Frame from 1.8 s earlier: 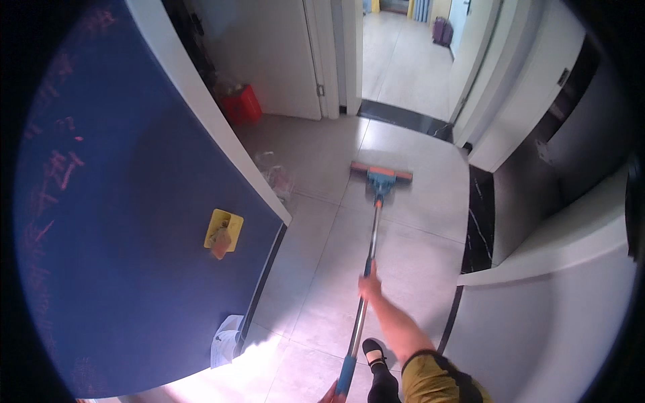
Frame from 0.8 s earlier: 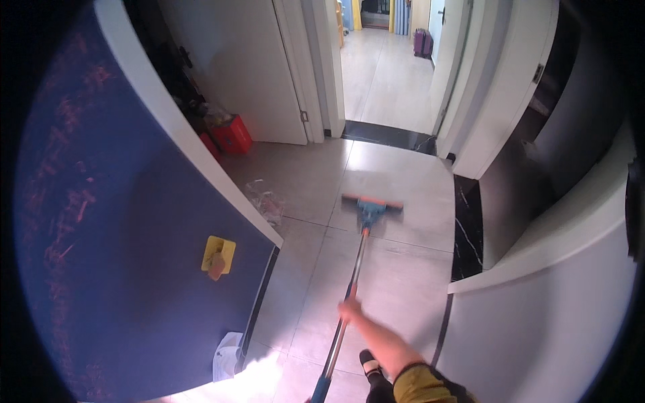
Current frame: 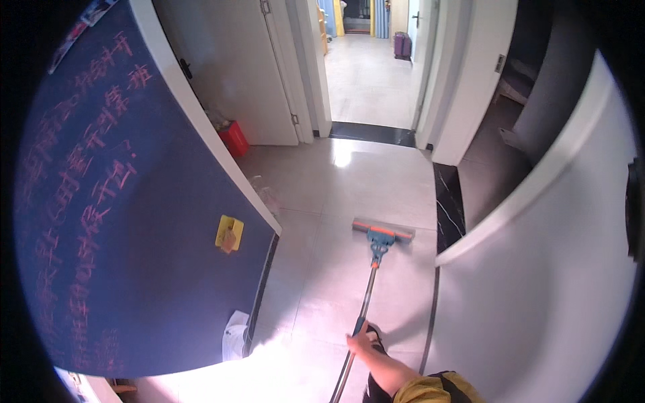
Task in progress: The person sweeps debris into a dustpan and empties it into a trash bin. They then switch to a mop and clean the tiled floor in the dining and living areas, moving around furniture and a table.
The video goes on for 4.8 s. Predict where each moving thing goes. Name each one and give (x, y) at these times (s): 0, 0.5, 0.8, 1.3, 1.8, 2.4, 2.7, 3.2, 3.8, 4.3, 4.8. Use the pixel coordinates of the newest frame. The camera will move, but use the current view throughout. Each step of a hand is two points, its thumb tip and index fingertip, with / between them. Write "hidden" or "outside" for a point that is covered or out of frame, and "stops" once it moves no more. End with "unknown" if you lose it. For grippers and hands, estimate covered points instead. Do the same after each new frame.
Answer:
blue and orange sponge mop with metal handle: (365, 307) (352, 368) (382, 254) (399, 237) (359, 388) (340, 358) (374, 267) (322, 384) (286, 391) (304, 297) outside
left hand: outside outside (348, 380)/(343, 370) (365, 348)/(361, 341) outside outside (331, 398)/(333, 394) outside outside outside/(288, 397) outside
right hand: (347, 336)/(369, 322) (326, 396)/(348, 384) (372, 283)/(391, 269) (385, 266)/(400, 254) (337, 399)/(351, 394) (325, 375)/(340, 367) (355, 286)/(369, 277) (310, 401)/(327, 389) outside/(297, 394) (302, 323)/(316, 310) outside

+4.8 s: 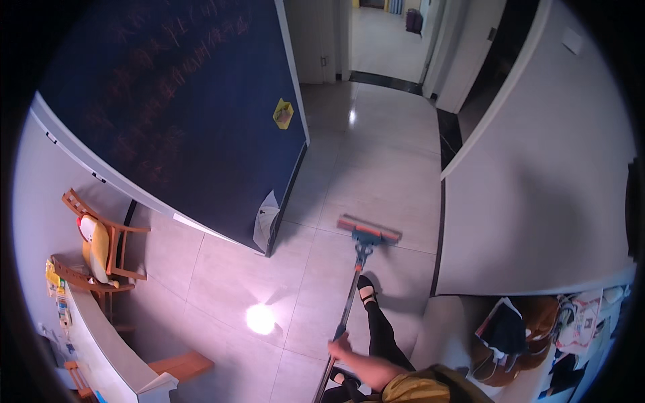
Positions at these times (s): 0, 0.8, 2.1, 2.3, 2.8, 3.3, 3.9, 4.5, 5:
blue and orange sponge mop with metal handle: (345, 317) (396, 220) (374, 296) (406, 221) (416, 192) (414, 192) (415, 187) (413, 181) (408, 180)
left hand: outside (369, 336)/(364, 330) unknown
right hand: (326, 342)/(342, 337) (379, 246)/(390, 244) (357, 327)/(374, 317) (387, 249)/(395, 245) (399, 224)/(405, 219) (395, 226)/(401, 221) (394, 219)/(399, 214) (390, 210)/(395, 206) (384, 207)/(390, 204)

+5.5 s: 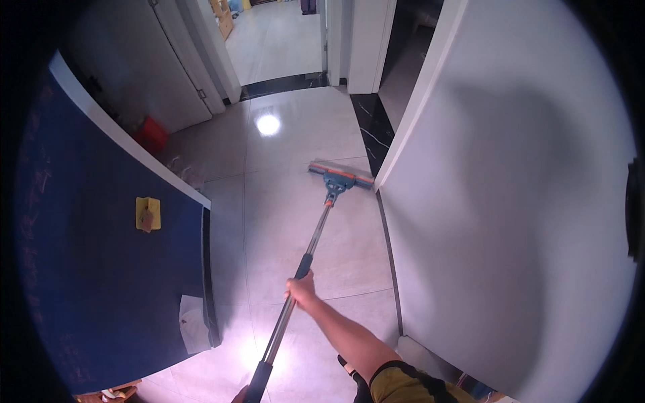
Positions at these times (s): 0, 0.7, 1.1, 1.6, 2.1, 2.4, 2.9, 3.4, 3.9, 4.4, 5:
blue and orange sponge mop with metal handle: (310, 248) (315, 229) (309, 242) (316, 239) (330, 340) outside outside outside outside outside outside
left hand: outside/(252, 390) (249, 382)/(250, 368) (242, 396)/(242, 381) (259, 393)/(256, 377) outside outside unknown
right hand: (289, 281)/(301, 270) (291, 259)/(297, 251) (284, 272)/(296, 263) (295, 267)/(300, 262) (314, 357)/(318, 353) outside outside outside outside outside outside

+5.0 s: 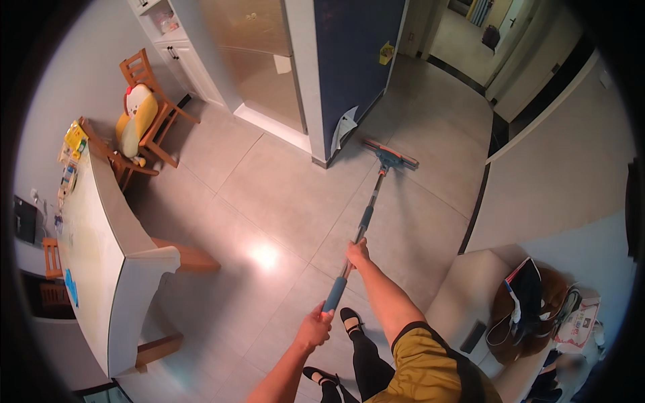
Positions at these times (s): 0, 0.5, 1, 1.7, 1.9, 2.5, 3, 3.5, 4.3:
blue and orange sponge mop with metal handle: (372, 203) (302, 342) (275, 374) (423, 264) (413, 281) (307, 389) outside (270, 348) outside
left hand: (333, 312)/(327, 305) outside outside (357, 365)/(350, 348) (340, 387)/(332, 371) outside outside outside outside
right hand: (349, 242)/(360, 242) (287, 356)/(300, 355) (251, 387)/(263, 387) (390, 286)/(404, 283) (381, 306)/(395, 300) (291, 385)/(305, 383) outside (273, 348)/(284, 347) outside

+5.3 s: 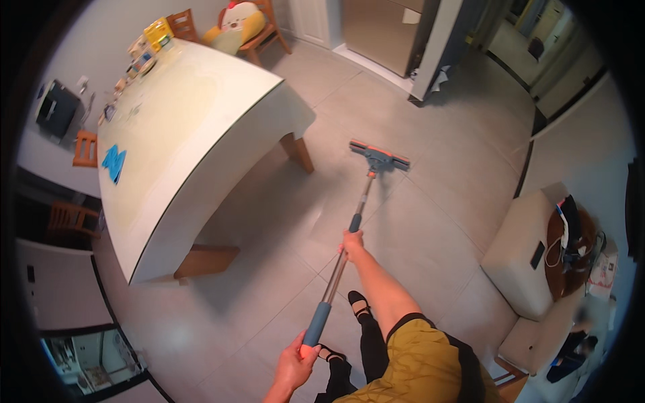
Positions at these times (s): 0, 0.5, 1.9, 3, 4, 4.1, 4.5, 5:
blue and orange sponge mop with metal handle: (360, 209) (301, 282) (299, 310) (294, 321) (300, 326) (309, 350) (323, 334) (393, 229)
left hand: (316, 351)/(306, 334) outside outside outside outside outside outside (339, 352)/(327, 340)
right hand: (344, 231)/(351, 233) (291, 304)/(302, 302) (312, 356)/(316, 346) (303, 341)/(311, 328) (304, 343)/(314, 334) (310, 370)/(320, 362) (307, 354)/(312, 355) (374, 252)/(382, 254)

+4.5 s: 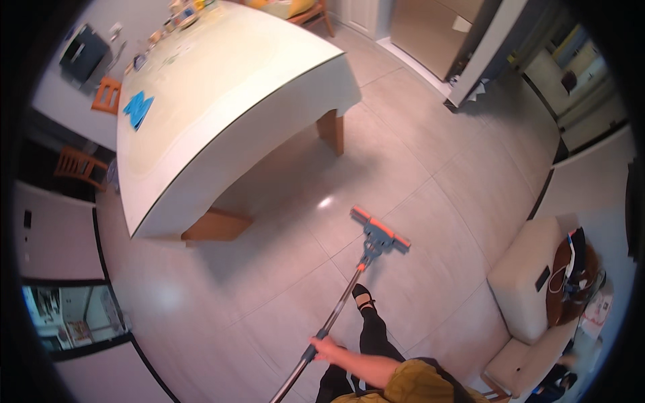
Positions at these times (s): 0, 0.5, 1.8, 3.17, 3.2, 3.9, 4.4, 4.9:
blue and orange sponge mop with metal handle: (331, 319) (423, 222) (413, 297) (388, 361) (401, 363) (451, 364) (295, 358) (321, 392)
left hand: outside (354, 340)/(342, 326) (290, 384)/(286, 366) outside/(232, 385) (251, 402)/(254, 382) outside/(372, 385) (157, 379)/(160, 366) (174, 397)/(187, 382)
right hand: (309, 338)/(313, 340) (397, 243)/(403, 248) (373, 294)/(379, 298) (347, 342)/(345, 344) (364, 341)/(363, 343) (426, 344)/(420, 346) (260, 342)/(258, 344) (294, 363)/(290, 362)

